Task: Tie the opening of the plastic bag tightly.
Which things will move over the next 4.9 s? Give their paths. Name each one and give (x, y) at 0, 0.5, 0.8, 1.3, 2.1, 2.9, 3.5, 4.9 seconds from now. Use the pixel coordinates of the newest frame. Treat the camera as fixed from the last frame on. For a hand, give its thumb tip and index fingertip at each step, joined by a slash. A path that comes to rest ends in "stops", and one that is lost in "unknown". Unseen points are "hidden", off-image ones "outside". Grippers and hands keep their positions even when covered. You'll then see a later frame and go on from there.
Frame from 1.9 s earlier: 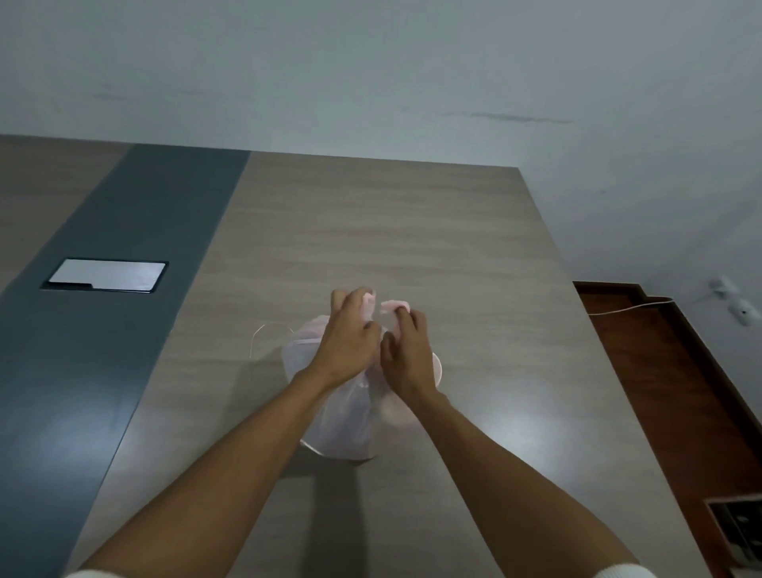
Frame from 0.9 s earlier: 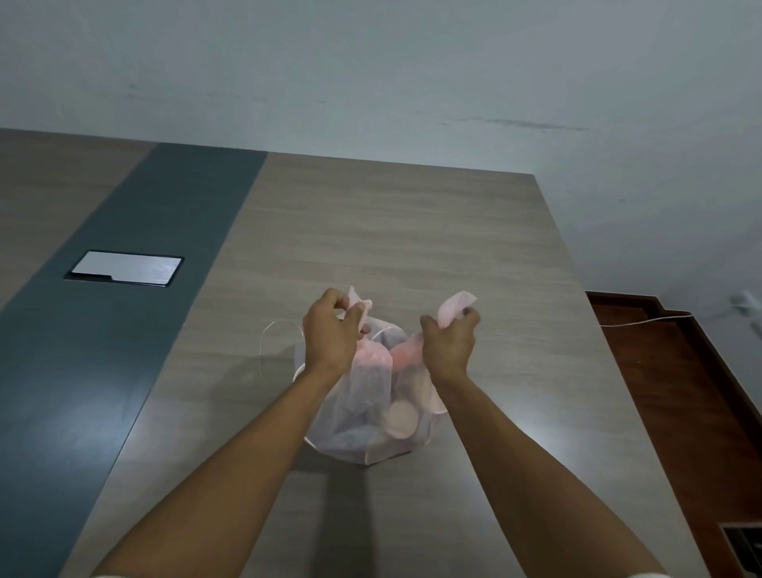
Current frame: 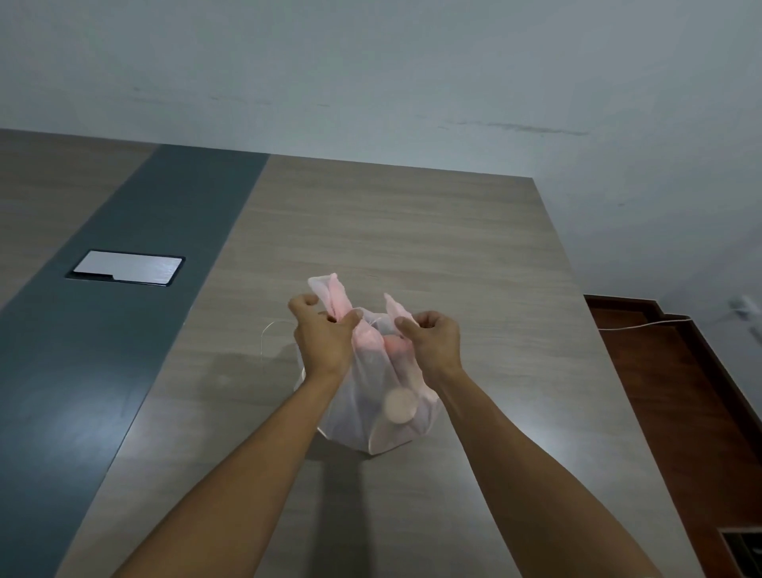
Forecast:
pink plastic bag of paper cups: (371, 390) (372, 389) (375, 387) (370, 384) (374, 386) (373, 377) (372, 370) (383, 404)
left hand: (357, 312)/(323, 303) (378, 300)/(357, 320) (358, 317)/(374, 299) (383, 315)/(387, 308) (378, 315)/(366, 311) (365, 308)/(357, 311) (361, 307)/(353, 321) (387, 334)/(393, 327)
right hand: (398, 324)/(405, 331) (402, 308)/(409, 326) (407, 325)/(403, 309) (390, 324)/(401, 310) (394, 299)/(391, 307) (384, 330)/(399, 316) (394, 320)/(413, 336) (401, 328)/(396, 330)

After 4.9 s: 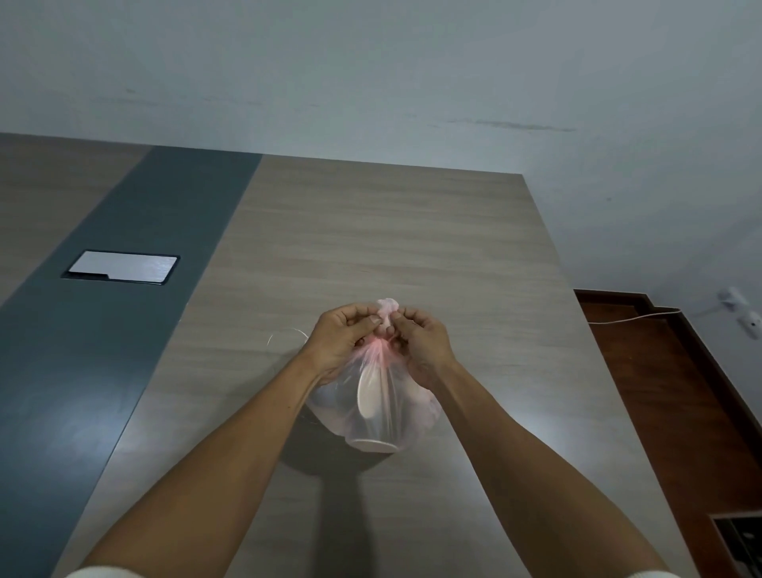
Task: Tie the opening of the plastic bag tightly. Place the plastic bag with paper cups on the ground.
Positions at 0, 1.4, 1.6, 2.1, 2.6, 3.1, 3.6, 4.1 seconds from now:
pink plastic bag of paper cups: (375, 391) (368, 389) (367, 386) (366, 375) (365, 372) (443, 358) outside outside
left hand: (378, 323)/(383, 316) (372, 324)/(361, 322) (372, 325)/(362, 323) (322, 314)/(300, 315) (321, 355)/(329, 361) (401, 333)/(403, 326) (725, 413)/(708, 400) outside
right hand: (392, 318)/(386, 320) (401, 315)/(395, 329) (377, 334)/(383, 349) (433, 323)/(443, 317) (425, 344)/(420, 353) (516, 352)/(504, 351) outside outside

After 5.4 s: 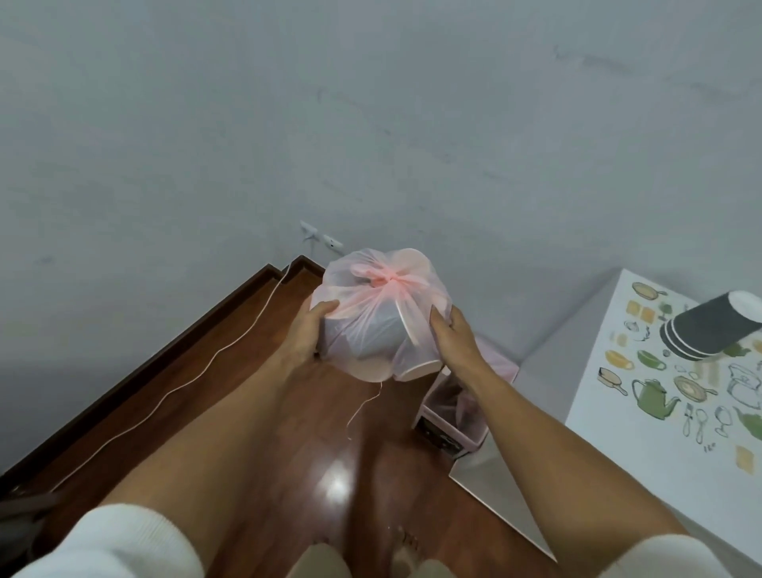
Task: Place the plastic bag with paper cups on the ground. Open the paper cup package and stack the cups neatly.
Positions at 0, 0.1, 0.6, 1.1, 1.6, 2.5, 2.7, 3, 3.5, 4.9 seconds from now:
pink plastic bag of paper cups: (381, 315) (376, 309) (371, 339) (384, 368) (393, 376) (405, 362) stops
left hand: (341, 300)/(337, 291) (336, 298)/(325, 286) (343, 335)/(344, 335) (360, 361)/(366, 364) (369, 360)/(370, 366) (369, 344)/(363, 340) (371, 323)/(363, 320) (392, 287)/(385, 280) (529, 307)/(518, 291) outside
right hand: (430, 304)/(433, 302) (422, 300)/(430, 300) (400, 346)/(405, 345) (408, 375)/(411, 377) (416, 379)/(416, 384) (407, 362)/(409, 356) (410, 343)/(414, 334) (446, 315)/(451, 305) (620, 369)/(620, 351) outside

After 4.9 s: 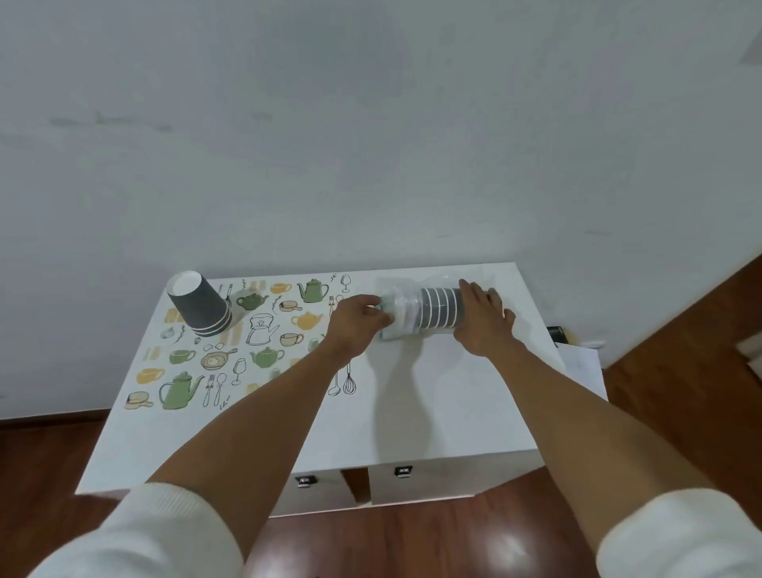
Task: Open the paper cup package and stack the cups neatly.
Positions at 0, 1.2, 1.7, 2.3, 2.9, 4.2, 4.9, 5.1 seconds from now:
clear plastic cup packaging: (417, 310) (278, 325) (258, 335) (261, 327) (254, 338) (295, 353) (287, 322) (263, 310)
stack of gray paper cups: (419, 310) (239, 333) (193, 348) (150, 354) (147, 357) (185, 368) (145, 321) (38, 287)
stack of gray paper cups: (444, 307) (288, 332) (249, 342) (222, 337) (210, 346) (258, 361) (249, 332) (216, 319)
left hand: (392, 319)/(382, 306) (256, 313)/(251, 307) (233, 323)/(236, 318) (224, 334)/(227, 314) (242, 337)/(248, 310) (262, 360)/(263, 327) (242, 333)/(218, 298) (215, 296)/(181, 270)
right hand: (462, 331)/(463, 285) (377, 309)/(373, 307) (343, 352)/(341, 330) (313, 352)/(341, 279) (265, 361)/(269, 303) (300, 382)/(303, 327) (285, 345)/(304, 295) (268, 332)/(283, 281)

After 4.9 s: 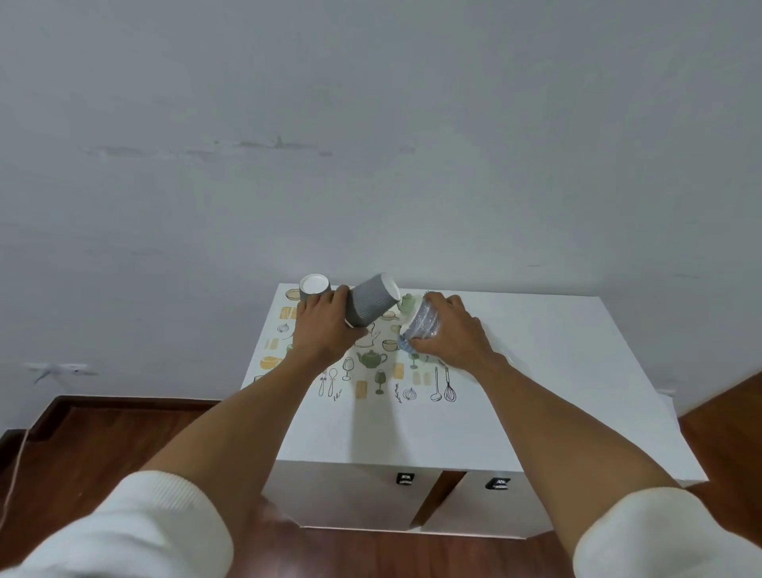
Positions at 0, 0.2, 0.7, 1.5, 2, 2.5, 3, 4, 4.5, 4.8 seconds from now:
clear plastic cup packaging: (420, 323) (403, 310) (381, 309) (379, 306) (398, 316) (402, 310) (403, 304) (410, 339) stops
stack of gray paper cups: (370, 300) (330, 262) (280, 251) (286, 261) (286, 261) (286, 261) (286, 261) (286, 261) (262, 239) (284, 260)
stack of gray paper cups: (426, 322) (409, 308) (388, 306) (382, 304) (384, 309) (375, 315) (359, 308) (263, 244) (249, 215) (278, 215)
left hand: (366, 330)/(347, 298) (356, 294)/(326, 270) (326, 289)/(303, 274) (356, 307)/(366, 310) (361, 307)/(362, 318) (364, 350)/(355, 301) (367, 337)/(344, 327) (282, 262)/(260, 256) (265, 235)/(248, 229) (291, 238)/(272, 222)
right hand: (407, 345)/(423, 302) (393, 332)/(408, 288) (369, 327)/(386, 287) (361, 334)/(389, 281) (384, 344)/(408, 292) (403, 327)/(403, 294) (402, 320)/(414, 283) (322, 287)/(344, 265) (291, 307)/(316, 286) (296, 315)/(321, 289)

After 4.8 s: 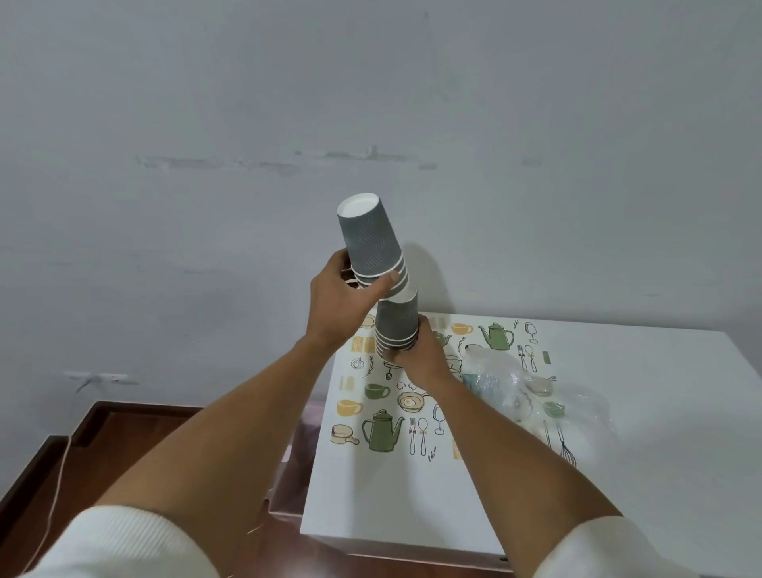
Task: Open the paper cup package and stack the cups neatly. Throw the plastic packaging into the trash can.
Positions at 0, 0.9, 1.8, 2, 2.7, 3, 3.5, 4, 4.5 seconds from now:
clear plastic cup packaging: (530, 393) (530, 393) (547, 401) (556, 396) (458, 422) (321, 411) (192, 414) (241, 457) (294, 487)
stack of gray paper cups: (373, 243) (400, 282) (400, 282) (400, 282) (400, 282) (400, 282) (400, 282) (400, 282) hidden
left hand: (395, 275)/(366, 252) (413, 317)/(369, 302) (513, 365)/(496, 348) (501, 363)/(485, 334) (417, 417)/(400, 419) (269, 391)/(260, 397) (140, 410)/(134, 413) (215, 465)/(203, 450) (280, 490)/(279, 503)
right hand: (380, 355)/(404, 322) (453, 313)/(452, 292) (594, 401)/(597, 404) (614, 368)/(629, 377) (517, 346)/(531, 355) (392, 351)/(411, 358) (268, 404)/(279, 379) (242, 472)/(248, 471) (300, 484)/(308, 476)

